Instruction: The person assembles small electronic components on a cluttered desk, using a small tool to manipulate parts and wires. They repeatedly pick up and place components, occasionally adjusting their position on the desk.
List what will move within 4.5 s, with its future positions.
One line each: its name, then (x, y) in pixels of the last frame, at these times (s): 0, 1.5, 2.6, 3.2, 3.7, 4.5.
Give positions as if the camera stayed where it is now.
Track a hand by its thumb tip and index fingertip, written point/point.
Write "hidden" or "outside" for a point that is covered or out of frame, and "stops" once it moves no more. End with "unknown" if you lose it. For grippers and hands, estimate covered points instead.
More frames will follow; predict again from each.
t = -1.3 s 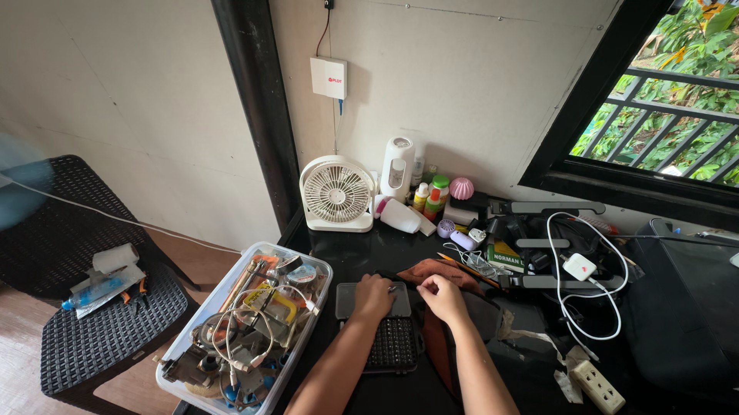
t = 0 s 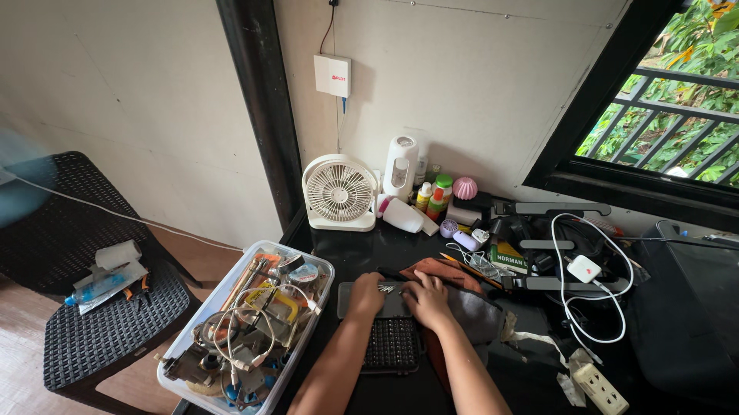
small metal screwdriver bit: hidden (396, 289) (401, 284) (410, 324) (413, 329) hidden
left hand: (382, 292)/(382, 278) (400, 290)/(397, 286) (399, 283)/(398, 280) (392, 272)/(392, 268) (396, 278)/(395, 274) (389, 287)/(391, 283)
right hand: (405, 297)/(404, 288) (414, 293)/(422, 275) (423, 280)/(427, 268) (417, 322)/(420, 318) (417, 330)/(421, 328) (418, 332)/(418, 329)

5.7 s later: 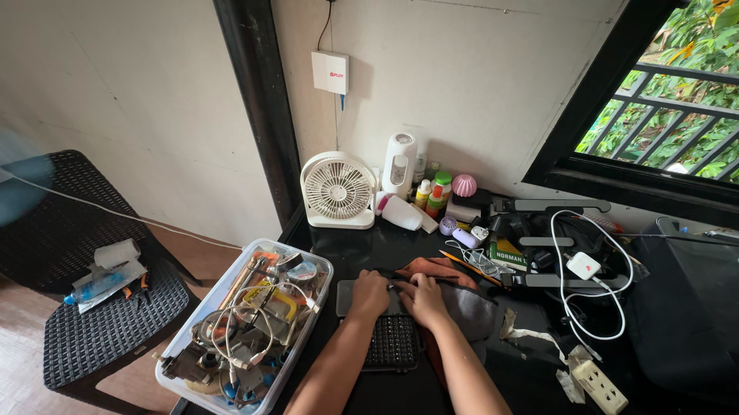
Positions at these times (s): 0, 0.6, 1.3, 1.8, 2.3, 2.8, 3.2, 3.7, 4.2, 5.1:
small metal screwdriver bit: hidden hidden (394, 284) (398, 283) (401, 281) (405, 279) (409, 286) (414, 332) hidden hidden
left hand: (383, 290)/(388, 285) (387, 291)/(390, 287) (392, 286)/(392, 282) (397, 285)/(395, 278) (398, 283)/(397, 280) (399, 279)/(399, 275) (390, 275)/(392, 264) (384, 276)/(387, 269) (384, 277)/(386, 270) (384, 288)/(389, 286)
right hand: (401, 295)/(397, 284) (401, 298)/(401, 289) (416, 288)/(421, 278) (407, 287)/(408, 278) (411, 286)/(412, 281) (410, 280)/(413, 278) (413, 285)/(415, 283) (418, 337)/(419, 332) (418, 333)/(419, 330) (412, 323)/(414, 315)

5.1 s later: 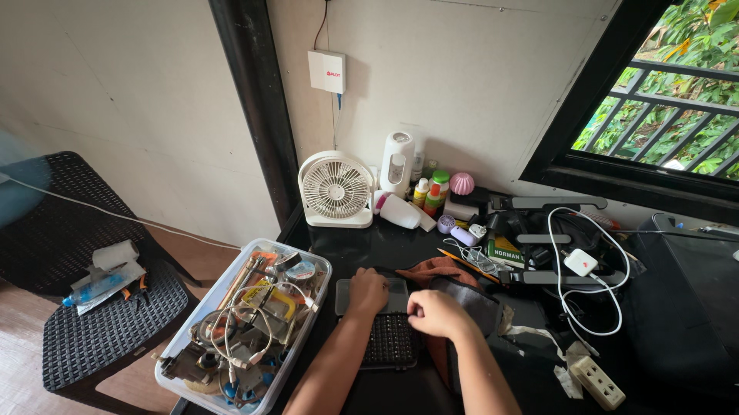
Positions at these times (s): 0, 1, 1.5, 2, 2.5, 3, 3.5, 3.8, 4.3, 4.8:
small metal screwdriver bit: hidden hidden (398, 279) (400, 279) (402, 279) (408, 291) (413, 334) hidden hidden hidden
left hand: (383, 287)/(388, 285) (386, 289)/(385, 285) (392, 281)/(392, 279) (396, 284)/(398, 279) (397, 279)/(395, 276) (395, 274)/(393, 273) (381, 285)/(380, 278) stops
right hand: (412, 321)/(413, 313) (411, 287)/(415, 267) (412, 285)/(412, 275) (404, 288)/(409, 281) (424, 276)/(429, 261) (411, 290)/(415, 290) (419, 337)/(421, 333) (418, 340)/(418, 335) (418, 335)/(418, 331) (409, 318)/(423, 314)

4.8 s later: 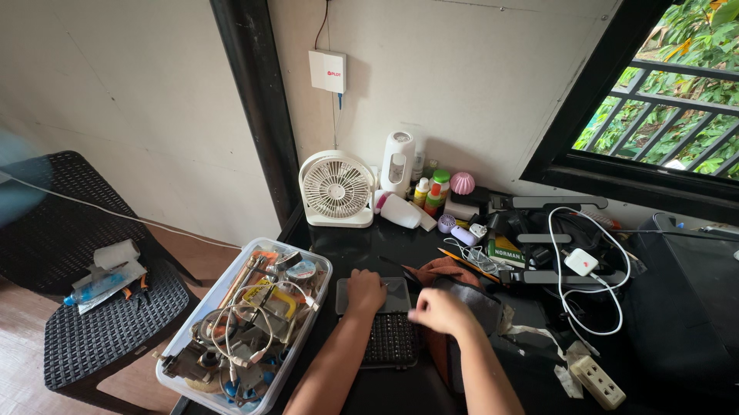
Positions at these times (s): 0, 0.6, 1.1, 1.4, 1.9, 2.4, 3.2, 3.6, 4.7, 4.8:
small metal screwdriver bit: hidden (399, 285) (400, 283) (401, 281) (403, 279) (411, 328) hidden hidden hidden hidden
left hand: (384, 288)/(380, 285) (396, 286)/(393, 282) (395, 286)/(398, 277) (397, 288)/(403, 281) (397, 280)/(396, 276) (376, 274)/(380, 268) (375, 279)/(377, 272) (379, 284)/(379, 281) (384, 290)/(384, 289) (387, 288)/(387, 286)
right hand: (409, 318)/(423, 314) (417, 279)/(426, 277) (406, 289)/(406, 281) (407, 288)/(411, 284) (408, 284)/(410, 277) (416, 328)/(422, 323) (420, 344)/(420, 339) (420, 341)/(417, 338) (413, 284)/(418, 276) (414, 280)/(420, 276)

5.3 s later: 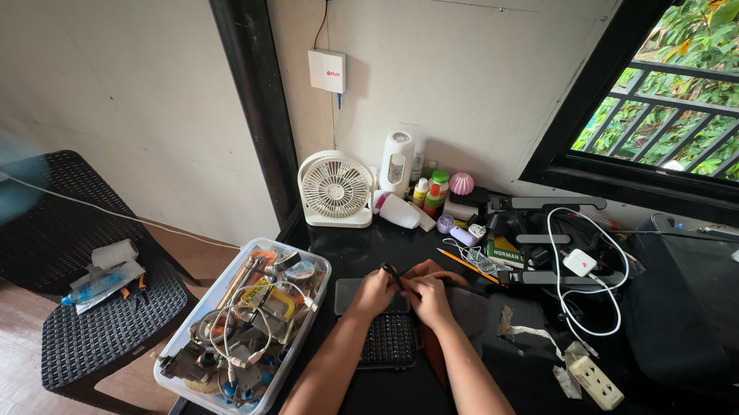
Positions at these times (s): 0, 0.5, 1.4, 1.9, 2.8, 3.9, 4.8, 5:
small metal screwdriver bit: hidden hidden (406, 284) (413, 340) hidden hidden hidden hidden
left hand: (397, 286)/(393, 273) (399, 288)/(395, 283) (403, 285)/(401, 281) (375, 273)/(372, 276) (375, 285)/(372, 287) (383, 281)/(384, 278) (394, 285)/(395, 281) (390, 274)/(389, 270)
right hand: (403, 293)/(403, 282) (406, 291)/(407, 283) (411, 285)/(413, 280) (419, 344)/(421, 339) (420, 349)/(422, 340) (411, 282)/(415, 278) (408, 284)/(413, 281) (421, 278)/(427, 273)

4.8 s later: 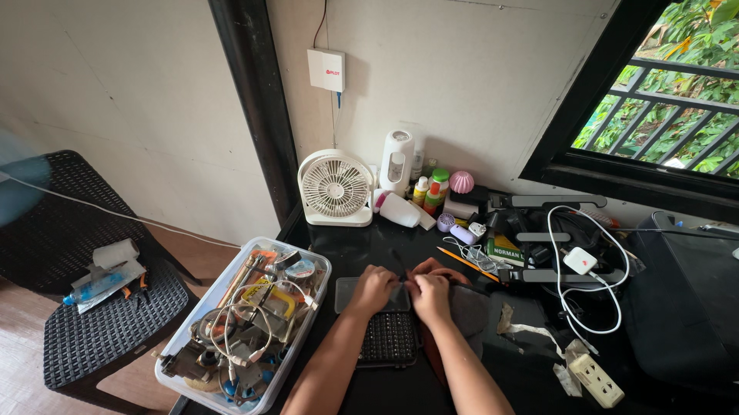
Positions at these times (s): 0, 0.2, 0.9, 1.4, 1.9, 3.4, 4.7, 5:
small metal screwdriver bit: (401, 280) (395, 271) (402, 278) (398, 314) (410, 348) hidden hidden hidden
left hand: (394, 283)/(395, 279) (390, 272)/(389, 268) (398, 283)/(398, 278) (381, 282)/(383, 280) (381, 284)/(378, 278) (377, 287)/(377, 276) (396, 287)/(394, 275) (395, 286)/(394, 272)
right hand: (408, 283)/(413, 279) (421, 277)/(427, 271) (407, 282)/(410, 279) (401, 312)/(403, 311) (414, 349)/(415, 344) (410, 289)/(412, 280) (410, 286)/(407, 282) (414, 284)/(410, 281)

